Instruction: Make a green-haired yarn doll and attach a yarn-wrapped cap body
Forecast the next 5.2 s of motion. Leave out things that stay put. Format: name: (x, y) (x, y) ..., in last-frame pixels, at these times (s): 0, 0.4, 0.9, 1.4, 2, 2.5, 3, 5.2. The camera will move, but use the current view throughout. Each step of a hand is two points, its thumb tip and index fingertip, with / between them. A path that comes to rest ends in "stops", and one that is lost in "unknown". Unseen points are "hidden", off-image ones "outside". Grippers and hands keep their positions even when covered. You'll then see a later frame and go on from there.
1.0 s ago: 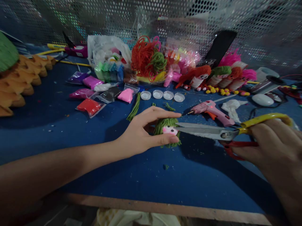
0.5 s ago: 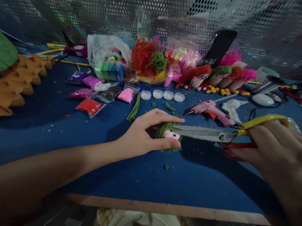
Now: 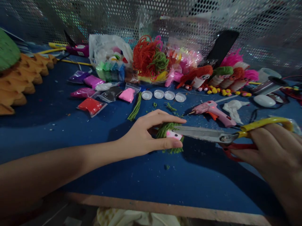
scissors with red and yellow handles: (225, 138) (225, 137) (227, 136) (226, 137) (226, 139) (226, 139) (238, 135) hidden
left hand: (182, 146)/(186, 125) (183, 145)/(185, 124) (181, 148)/(184, 123) (182, 151)/(186, 125) (186, 151)/(188, 128) (184, 151)/(187, 128) (180, 144)/(181, 115) (181, 145)/(179, 120)
right hand: (242, 128)/(249, 135) (235, 131)/(247, 136) (239, 127)/(251, 135) (237, 130)/(251, 136) (233, 134)/(256, 143) (233, 136)/(248, 141) (232, 132)/(263, 140) unknown

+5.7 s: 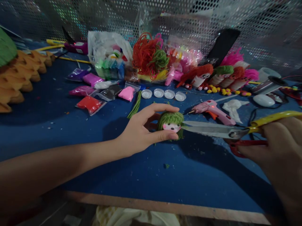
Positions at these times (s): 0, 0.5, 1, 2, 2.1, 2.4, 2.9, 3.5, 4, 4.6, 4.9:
doll head with green yarn hair: (171, 125) (171, 126) (167, 119) (172, 121) (174, 122) (172, 122) (174, 110) (171, 112) (166, 107) (155, 98) (157, 103)
scissors with red and yellow handles: (234, 134) (245, 133) (214, 129) hidden hidden hidden hidden hidden hidden hidden hidden
pink hot glue gun: (210, 109) (210, 109) (210, 109) (210, 109) (210, 109) (210, 109) (210, 109) (210, 109) (210, 109) (207, 104) (212, 100)
left hand: (177, 138)/(177, 112) (173, 129)/(182, 117) (170, 128)/(169, 100) (182, 137)/(175, 109) (183, 135)/(176, 110) (182, 132)/(176, 107) (180, 127)/(175, 96) (178, 128)/(174, 98) (175, 115)/(170, 97) (164, 107)/(163, 83) (167, 115)/(164, 94)
right hand: (235, 133)/(265, 143) (236, 136)/(270, 141) (215, 136)/(228, 128) (185, 122)/(174, 116) (188, 118)/(175, 114) (186, 121)/(174, 112) (173, 126)/(171, 102) (185, 112)/(181, 112) (174, 117)/(179, 112) (204, 114)/(210, 114) (210, 104)/(210, 102)

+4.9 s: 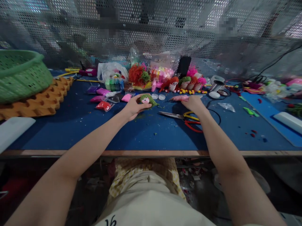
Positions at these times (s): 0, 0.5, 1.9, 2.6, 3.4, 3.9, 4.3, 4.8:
doll head with green yarn hair: (146, 100) (149, 101) (130, 91) (136, 95) stops
left hand: (152, 105)/(149, 95) (156, 107)/(153, 99) (135, 95)/(132, 87) (140, 98)/(138, 91) (141, 99)/(139, 90) (142, 99)/(138, 92) stops
right hand: (181, 100)/(182, 99) (151, 110)/(150, 114) (146, 113)/(137, 114) (184, 138)/(193, 158) (180, 118)/(180, 120) (182, 111)/(182, 114) (147, 115)/(144, 107) (164, 141)/(168, 155)

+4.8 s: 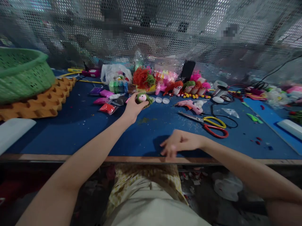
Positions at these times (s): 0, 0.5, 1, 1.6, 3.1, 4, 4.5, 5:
doll head with green yarn hair: (143, 99) (151, 109) (153, 111) (154, 112) (156, 114) (156, 114) (156, 109) (156, 104)
left hand: (149, 102)/(144, 94) (155, 113)/(152, 106) (156, 117)/(155, 110) (156, 118)/(155, 110) (157, 119)/(158, 110) (157, 121)/(158, 110) (157, 115)/(158, 104) (158, 111)/(158, 97)
right hand: (173, 148)/(175, 162) (187, 105)/(191, 109) (187, 103)/(190, 102) (175, 105)/(174, 108) (192, 91)/(192, 93) unknown

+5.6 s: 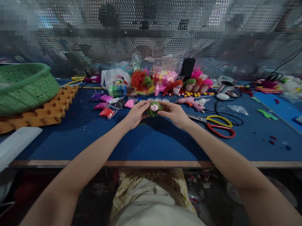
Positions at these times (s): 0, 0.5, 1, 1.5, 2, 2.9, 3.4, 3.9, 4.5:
doll head with green yarn hair: (154, 107) (149, 106) (151, 108) (151, 107) (158, 117) (156, 119) stops
scissors with red and yellow handles: (201, 119) (201, 119) (201, 119) (201, 119) (201, 119) (206, 121) (188, 118) (183, 117) (182, 116)
left hand: (152, 104)/(155, 102) (154, 109)/(154, 102) (155, 114)/(155, 99) (161, 112)/(154, 105) (158, 111)/(161, 113) (157, 114)/(158, 112) (157, 115)/(159, 107) (157, 115)/(158, 104) (156, 115)/(157, 104)
right hand: (157, 114)/(155, 102) (162, 116)/(158, 114) (165, 116)/(157, 113) (163, 105)/(162, 105) (159, 112)/(160, 113) (212, 126)/(217, 123) (183, 125)/(197, 120) (180, 125)/(193, 119) (180, 122)/(194, 118)

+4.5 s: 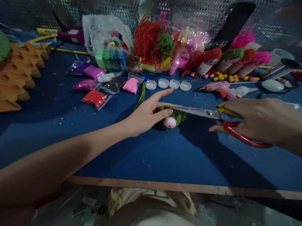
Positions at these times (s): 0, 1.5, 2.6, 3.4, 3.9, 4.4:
scissors with red and yellow handles: (209, 113) (211, 110) (209, 108) (215, 110) (219, 112) (209, 117)
left hand: (172, 111)/(174, 91) (176, 115)/(170, 87) (175, 117)/(172, 87) (176, 115)/(175, 88) (174, 117)/(170, 91) (173, 117)/(170, 91)
right hand: (213, 128)/(226, 118) (215, 124)/(228, 109) (215, 125)/(223, 94) unknown

